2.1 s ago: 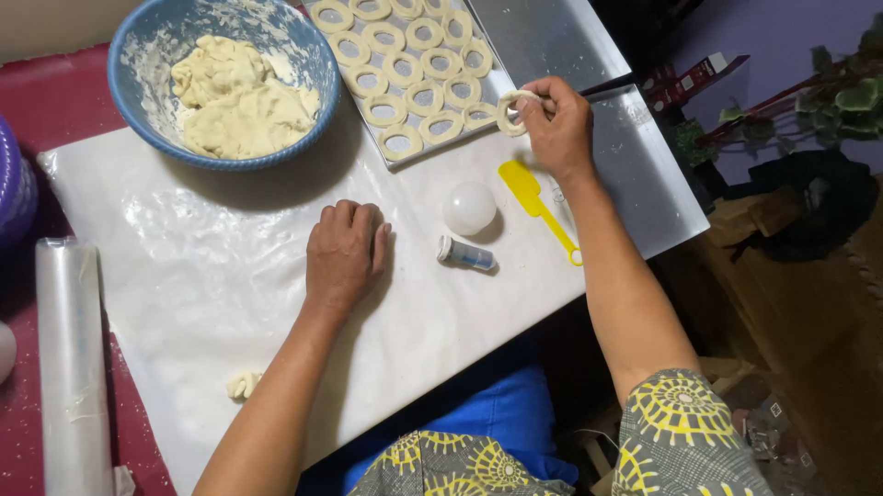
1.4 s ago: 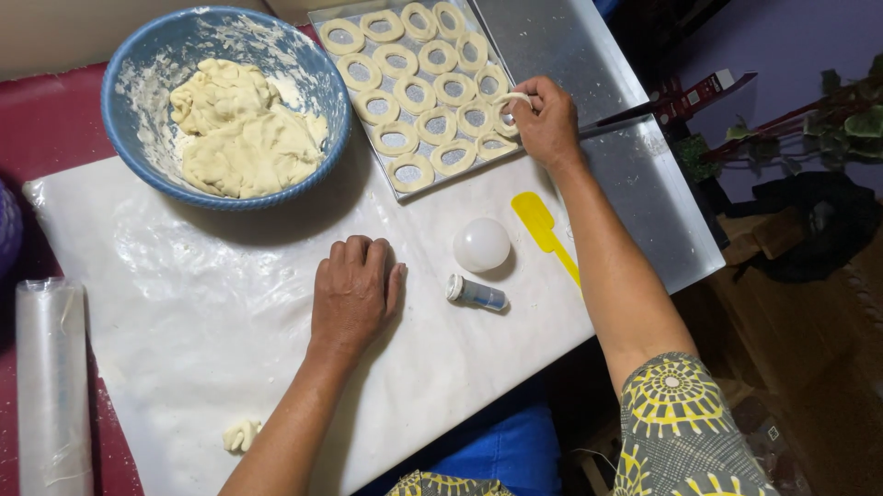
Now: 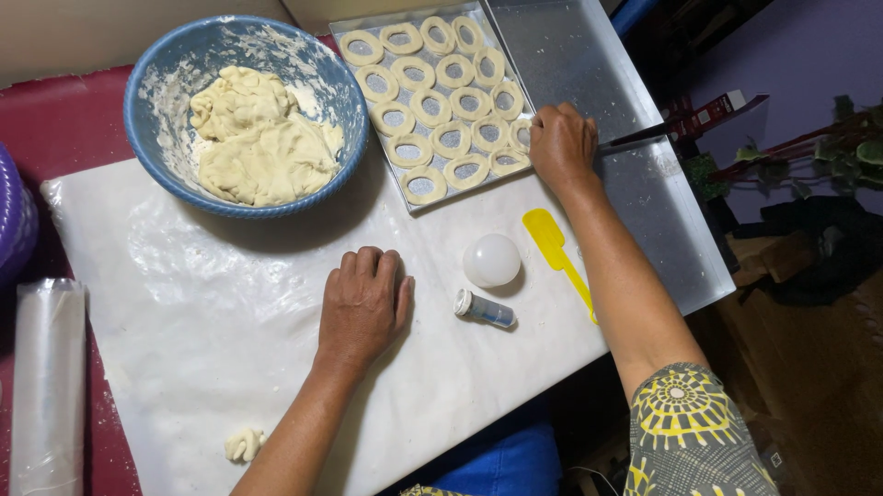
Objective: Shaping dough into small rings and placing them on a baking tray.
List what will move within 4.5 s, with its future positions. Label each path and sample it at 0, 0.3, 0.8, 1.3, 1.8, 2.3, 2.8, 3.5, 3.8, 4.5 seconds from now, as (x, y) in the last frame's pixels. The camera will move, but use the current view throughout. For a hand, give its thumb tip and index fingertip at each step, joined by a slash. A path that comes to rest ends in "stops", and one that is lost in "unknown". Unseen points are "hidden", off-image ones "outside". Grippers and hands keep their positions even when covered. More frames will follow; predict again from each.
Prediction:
metal tray of dough rings: (433, 105) (433, 105) (433, 105) (433, 105) (433, 105) (433, 105) (433, 105) (433, 105) (433, 105) (454, 113)
empty metal baking tray: (570, 66) (570, 66) (570, 66) (570, 66) (570, 66) (573, 70) (586, 70) (565, 190) (430, 277) (306, 343)
empty metal baking tray: (655, 231) (655, 231) (655, 231) (648, 235) (657, 235) (671, 261) stops
left hand: (406, 281)/(393, 260) (406, 280)/(393, 261) (407, 283)/(393, 262) (405, 282)/(391, 261) (406, 279)/(391, 261) (404, 278)/(393, 260) (403, 280)/(389, 260) (417, 295)/(425, 258) (416, 368)/(401, 328) (292, 460)/(272, 416)
right hand: (536, 130)/(536, 128) (534, 132)/(533, 132) (572, 117)/(571, 115) (598, 144)/(588, 145) (573, 216)/(577, 225) (583, 157)/(578, 149) (608, 141)/(600, 140) (606, 342)/(597, 323) (530, 448)/(527, 423) (482, 184)/(482, 183)

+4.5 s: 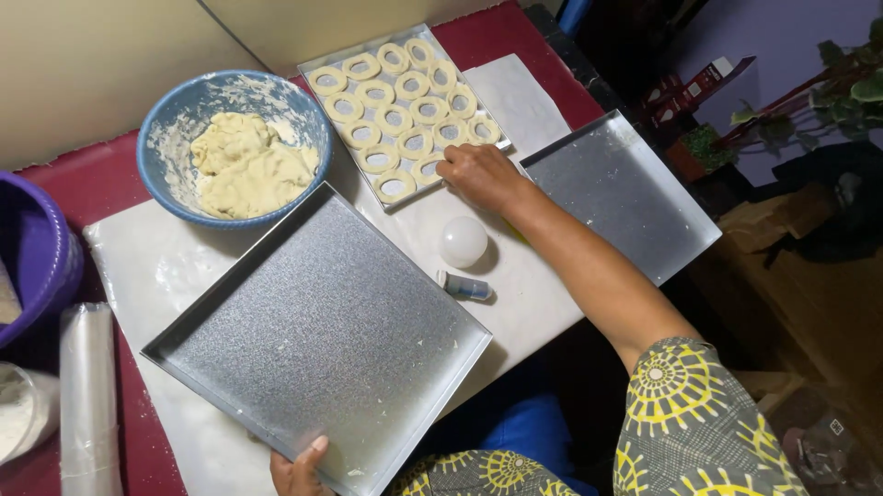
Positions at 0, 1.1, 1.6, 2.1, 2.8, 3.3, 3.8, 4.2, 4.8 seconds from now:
metal tray of dough rings: (403, 116) (482, 82) (517, 75) (519, 75) (509, 92) stops
empty metal baking tray: (320, 344) (327, 347) (328, 348) (329, 348) (326, 340) (371, 285) (447, 217) (480, 113) (404, 96)
left hand: (317, 449)/(298, 414) (325, 442)/(307, 411) (324, 442)/(300, 410) (324, 442)/(303, 409) (319, 434)/(306, 397) (348, 384)/(327, 340) (413, 299)/(406, 262) (382, 343)/(368, 319) (384, 345)/(377, 327)
right hand: (450, 177)/(449, 176) (539, 136)/(526, 137) (569, 123)/(556, 125) (570, 128)/(564, 129) (492, 158)/(497, 158) (525, 315)/(538, 277) (510, 307)/(498, 292) (522, 192)/(516, 191) (444, 149)/(446, 159)

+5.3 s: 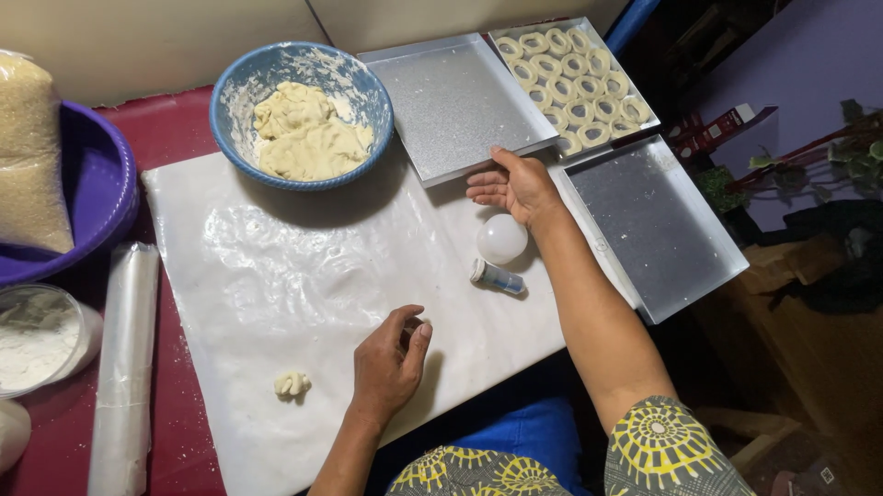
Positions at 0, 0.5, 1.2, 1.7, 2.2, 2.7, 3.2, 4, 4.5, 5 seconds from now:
small dough scrap: (291, 384) (291, 384) (291, 384) (293, 376) (252, 260) hidden hidden hidden hidden hidden
piece of dough: hidden hidden hidden hidden hidden hidden (336, 134) (332, 135) (353, 93) (372, 151)
left hand: (425, 324)/(419, 311) (427, 324)/(422, 314) (424, 323)/(422, 311) (304, 395)/(281, 364) (258, 265)/(252, 246) (326, 167)/(331, 134) (330, 148)/(310, 145) (332, 141)/(316, 145) (327, 140)/(317, 146) (300, 157)/(319, 126)
right hand: (497, 146)/(484, 165) (496, 183)/(501, 172) (515, 171)/(517, 158) (443, 239)/(441, 233) (344, 134)/(345, 122) (358, 151)/(359, 137) (324, 137)/(349, 129) (355, 139)/(348, 123) (362, 111)/(365, 108) (387, 146)/(378, 137)

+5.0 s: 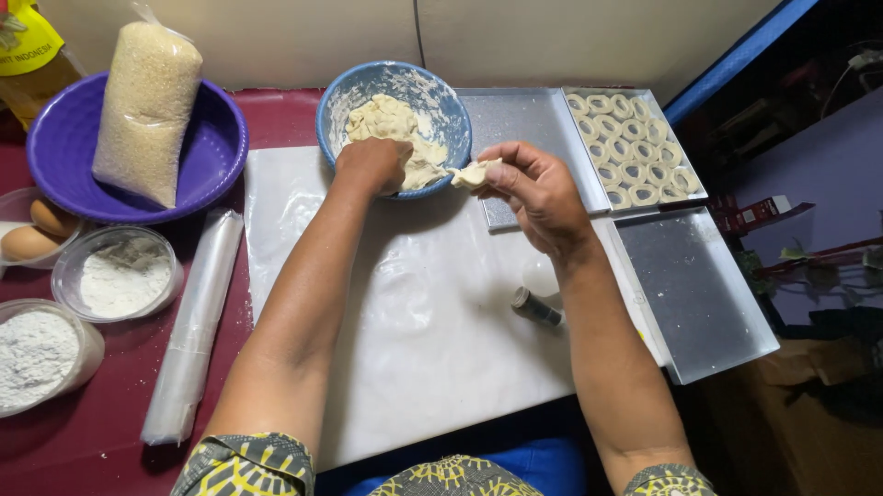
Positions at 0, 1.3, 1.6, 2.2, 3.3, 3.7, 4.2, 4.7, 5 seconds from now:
piece of dough: (473, 174) (459, 357) (429, 367) (441, 367) hidden hidden (429, 343) hidden hidden
left hand: (390, 173)/(410, 150) (456, 329)/(468, 294) (389, 305)/(399, 259) (419, 342)/(429, 301) (408, 322)/(427, 279) (388, 311)/(402, 270) (398, 295)/(414, 265) (385, 310)/(414, 274) (374, 303)/(406, 272)
right hand: (489, 171)/(481, 162) (469, 294)/(469, 250) (425, 374)/(443, 310) (438, 307)/(438, 267) (435, 351)/(439, 282) (406, 373)/(418, 293) (445, 332)/(430, 274) (422, 357)/(425, 274) (396, 385)/(407, 296)

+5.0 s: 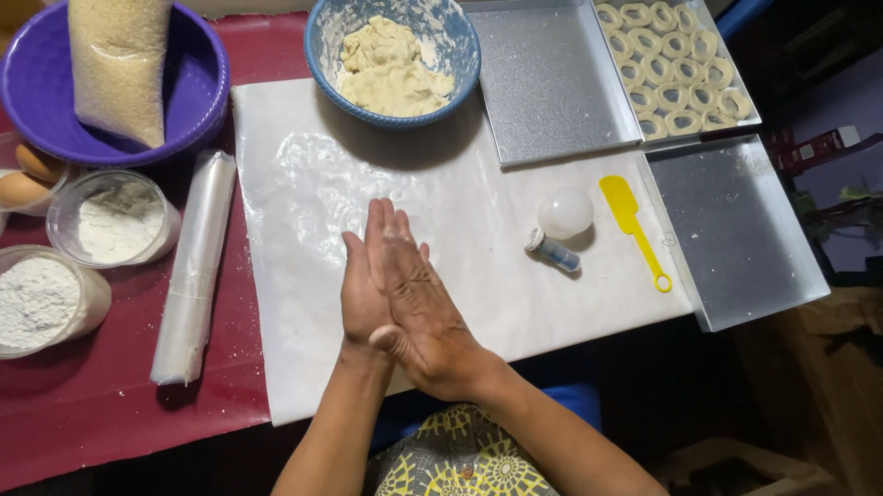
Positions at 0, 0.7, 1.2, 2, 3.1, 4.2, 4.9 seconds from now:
piece of dough: hidden hidden hidden (422, 282) (444, 274) (430, 285) (439, 284)
left hand: (356, 241)/(393, 207) (414, 258)/(451, 232) (358, 242)/(393, 212) (365, 220)/(405, 189) (433, 275)/(448, 285) (407, 254)/(410, 266) (396, 276)/(430, 269)
right hand: (377, 323)/(386, 232) (401, 276)/(410, 202) (388, 341)/(394, 241) (419, 303)/(421, 261) (449, 251)/(436, 259) (443, 289)/(431, 283) (453, 271)/(439, 274)

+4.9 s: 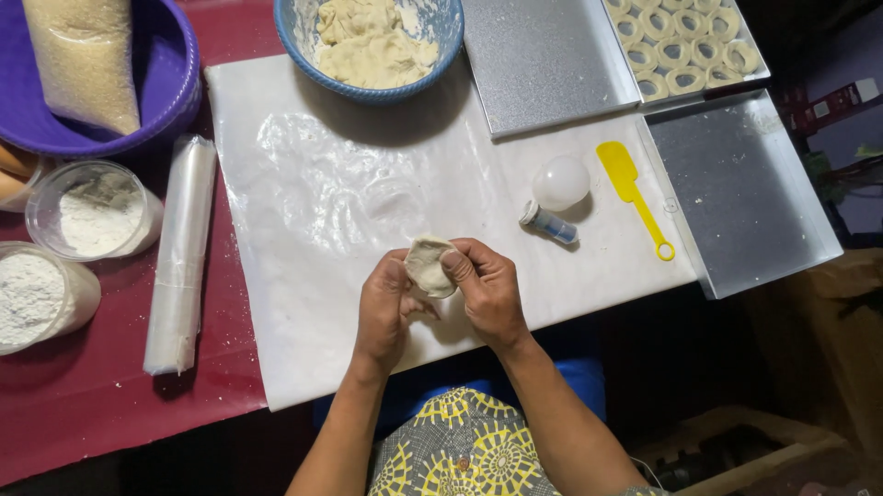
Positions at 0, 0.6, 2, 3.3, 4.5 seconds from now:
piece of dough: (430, 267) (433, 276) (436, 268) (419, 258) (401, 227)
left hand: (385, 261)/(422, 251) (418, 255)/(428, 257) (418, 245)/(424, 258) (401, 222)/(408, 245) (380, 205)/(368, 209)
right hand: (445, 253)/(431, 256) (434, 247)/(429, 250) (448, 239)/(434, 215) (425, 232)/(428, 221) (403, 198)/(406, 198)

